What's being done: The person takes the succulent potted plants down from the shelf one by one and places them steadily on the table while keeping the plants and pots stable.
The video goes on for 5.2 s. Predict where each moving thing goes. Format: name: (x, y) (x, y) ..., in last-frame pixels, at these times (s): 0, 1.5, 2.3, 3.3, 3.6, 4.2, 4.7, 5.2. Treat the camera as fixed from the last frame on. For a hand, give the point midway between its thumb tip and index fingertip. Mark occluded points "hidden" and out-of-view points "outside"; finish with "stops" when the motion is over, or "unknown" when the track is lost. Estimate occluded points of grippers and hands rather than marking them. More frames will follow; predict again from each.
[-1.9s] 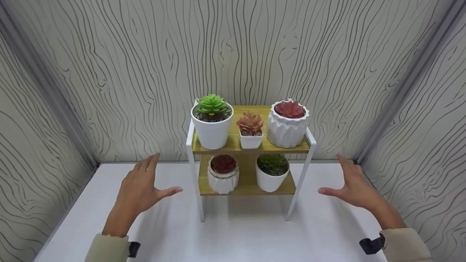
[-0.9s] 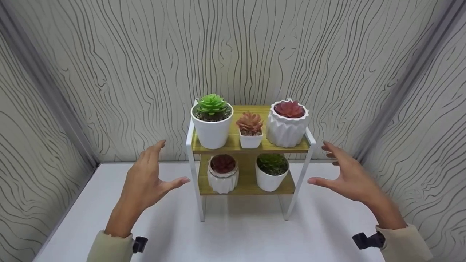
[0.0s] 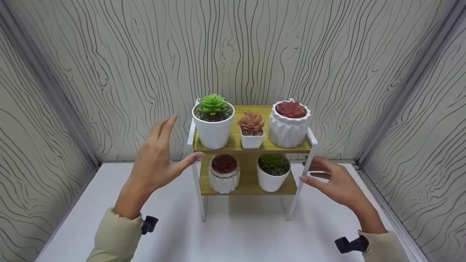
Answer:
left hand: (195, 142) (217, 125) (223, 124) (226, 121) stops

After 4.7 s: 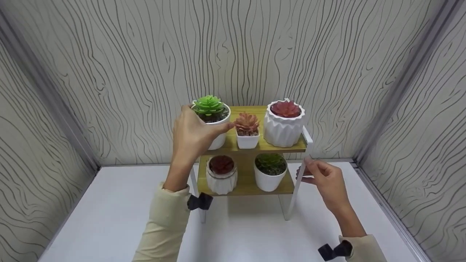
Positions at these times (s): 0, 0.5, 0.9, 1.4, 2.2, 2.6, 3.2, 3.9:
bright green succulent in round white pot: (212, 121) (210, 120) (209, 120) (212, 120) (215, 130) (216, 137) (216, 147) (215, 159)
left hand: (221, 122) (219, 120) (218, 121) (221, 122) (227, 132) (226, 141) (228, 151) (227, 163)

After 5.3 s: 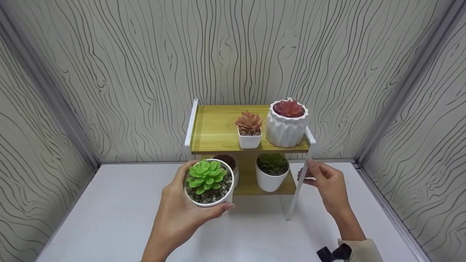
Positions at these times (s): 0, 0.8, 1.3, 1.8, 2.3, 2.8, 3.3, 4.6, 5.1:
bright green succulent in round white pot: (209, 183) (207, 196) (198, 203) (190, 204) (182, 204) (177, 203) (174, 200) (167, 191) (170, 190)
left hand: (223, 188) (219, 201) (211, 207) (202, 209) (195, 208) (190, 208) (185, 205) (177, 196) (179, 195)

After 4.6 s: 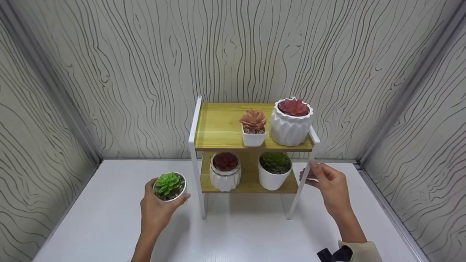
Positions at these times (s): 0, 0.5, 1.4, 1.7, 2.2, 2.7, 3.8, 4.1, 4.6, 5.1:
bright green succulent in round white pot: (170, 188) (172, 187) (177, 185) (179, 185) (180, 186) (183, 187) stops
left hand: (179, 192) (181, 191) (186, 190) (187, 190) (188, 190) (190, 192) stops

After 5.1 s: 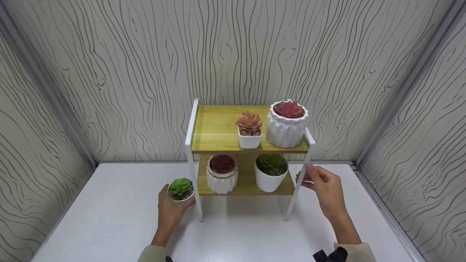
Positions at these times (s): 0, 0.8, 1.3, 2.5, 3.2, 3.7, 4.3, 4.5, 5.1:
left hand: (187, 197) (184, 197) (186, 199) (192, 196) (196, 184) (205, 170) (240, 155) (244, 149) (256, 141)

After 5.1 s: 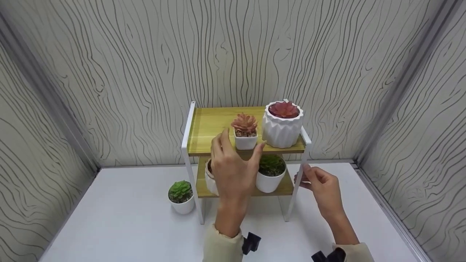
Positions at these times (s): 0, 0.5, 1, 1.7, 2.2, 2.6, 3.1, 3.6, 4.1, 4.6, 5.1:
pink succulent in small square white pot: (245, 132) (245, 132) (246, 132) (245, 132) (246, 132) (247, 132) (245, 132) (244, 130) (240, 128) (236, 135) (223, 149)
left hand: (252, 142) (252, 137) (258, 136) (255, 141) (261, 146) (260, 147) (255, 146) (255, 146) (253, 143) (249, 150) (237, 163)

